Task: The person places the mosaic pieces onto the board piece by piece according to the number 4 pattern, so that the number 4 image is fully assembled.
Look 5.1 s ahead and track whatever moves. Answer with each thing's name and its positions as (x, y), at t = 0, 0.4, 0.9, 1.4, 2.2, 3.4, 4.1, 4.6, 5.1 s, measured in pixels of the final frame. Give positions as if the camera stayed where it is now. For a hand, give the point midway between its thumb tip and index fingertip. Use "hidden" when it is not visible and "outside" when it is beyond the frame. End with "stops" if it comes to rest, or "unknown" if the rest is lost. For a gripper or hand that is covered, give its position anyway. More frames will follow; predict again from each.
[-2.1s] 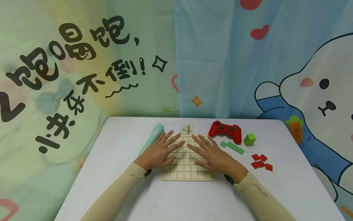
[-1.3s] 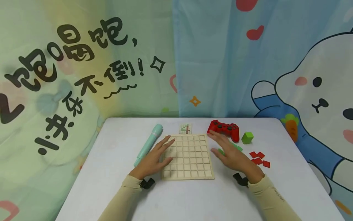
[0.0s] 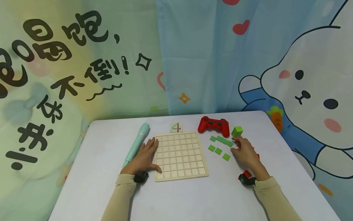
mint green square tile: (231, 144) (230, 143) (230, 145) (210, 138) (184, 136) stops
mint green square tile: (225, 142) (225, 142) (225, 142) (225, 142) (225, 142) (225, 142) (225, 141) (224, 141) (196, 140)
right hand: (234, 143) (232, 143) (233, 144) (213, 138) (187, 135) (231, 137) (226, 139) (226, 140) (199, 139)

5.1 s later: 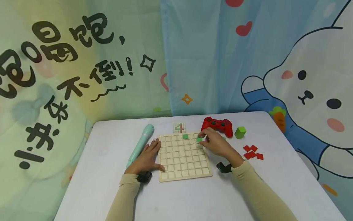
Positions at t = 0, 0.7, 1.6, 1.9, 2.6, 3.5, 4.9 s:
mint green square tile: (199, 140) (181, 141) stops
lime green square tile: (215, 148) (215, 148) (215, 148) (215, 148) (215, 148) (186, 143) (175, 147)
right hand: (203, 140) (183, 141) (217, 136) (222, 141) (218, 147) (190, 143) (193, 140)

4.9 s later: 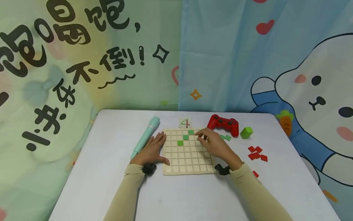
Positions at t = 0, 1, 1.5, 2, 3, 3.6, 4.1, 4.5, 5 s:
lime green square tile: (236, 156) (236, 156) (236, 156) (230, 153) (177, 150) stops
right hand: (201, 137) (239, 151) (238, 155) (230, 152) (181, 149) (179, 149) (194, 140) (232, 130) (234, 137)

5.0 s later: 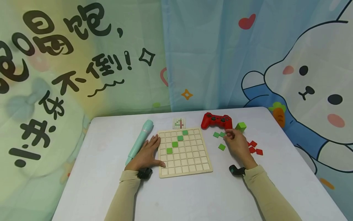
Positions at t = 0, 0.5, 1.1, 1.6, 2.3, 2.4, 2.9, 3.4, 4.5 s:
mint green square tile: (222, 134) (222, 135) (208, 136) (177, 153) (170, 157) stops
right hand: (228, 133) (227, 135) (212, 136) (183, 151) (176, 156) (175, 156) (183, 147) (227, 135) (222, 144)

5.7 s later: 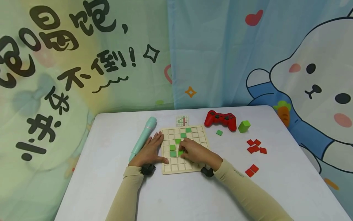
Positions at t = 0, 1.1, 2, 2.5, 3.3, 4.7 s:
mint green square tile: (220, 133) (220, 133) (220, 132) (215, 134) (188, 153) (186, 152)
right hand: (184, 153) (224, 126) (224, 133) (219, 135) (192, 152) (230, 132)

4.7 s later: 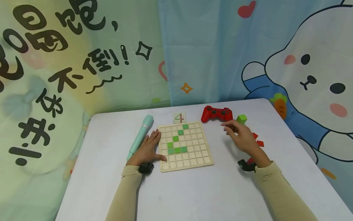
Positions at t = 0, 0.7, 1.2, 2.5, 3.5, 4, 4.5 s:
red square tile: (260, 144) (260, 144) (260, 143) (187, 131) stops
right hand: (226, 127) (264, 135) (261, 142) (190, 132) (256, 131) (259, 140) (253, 157)

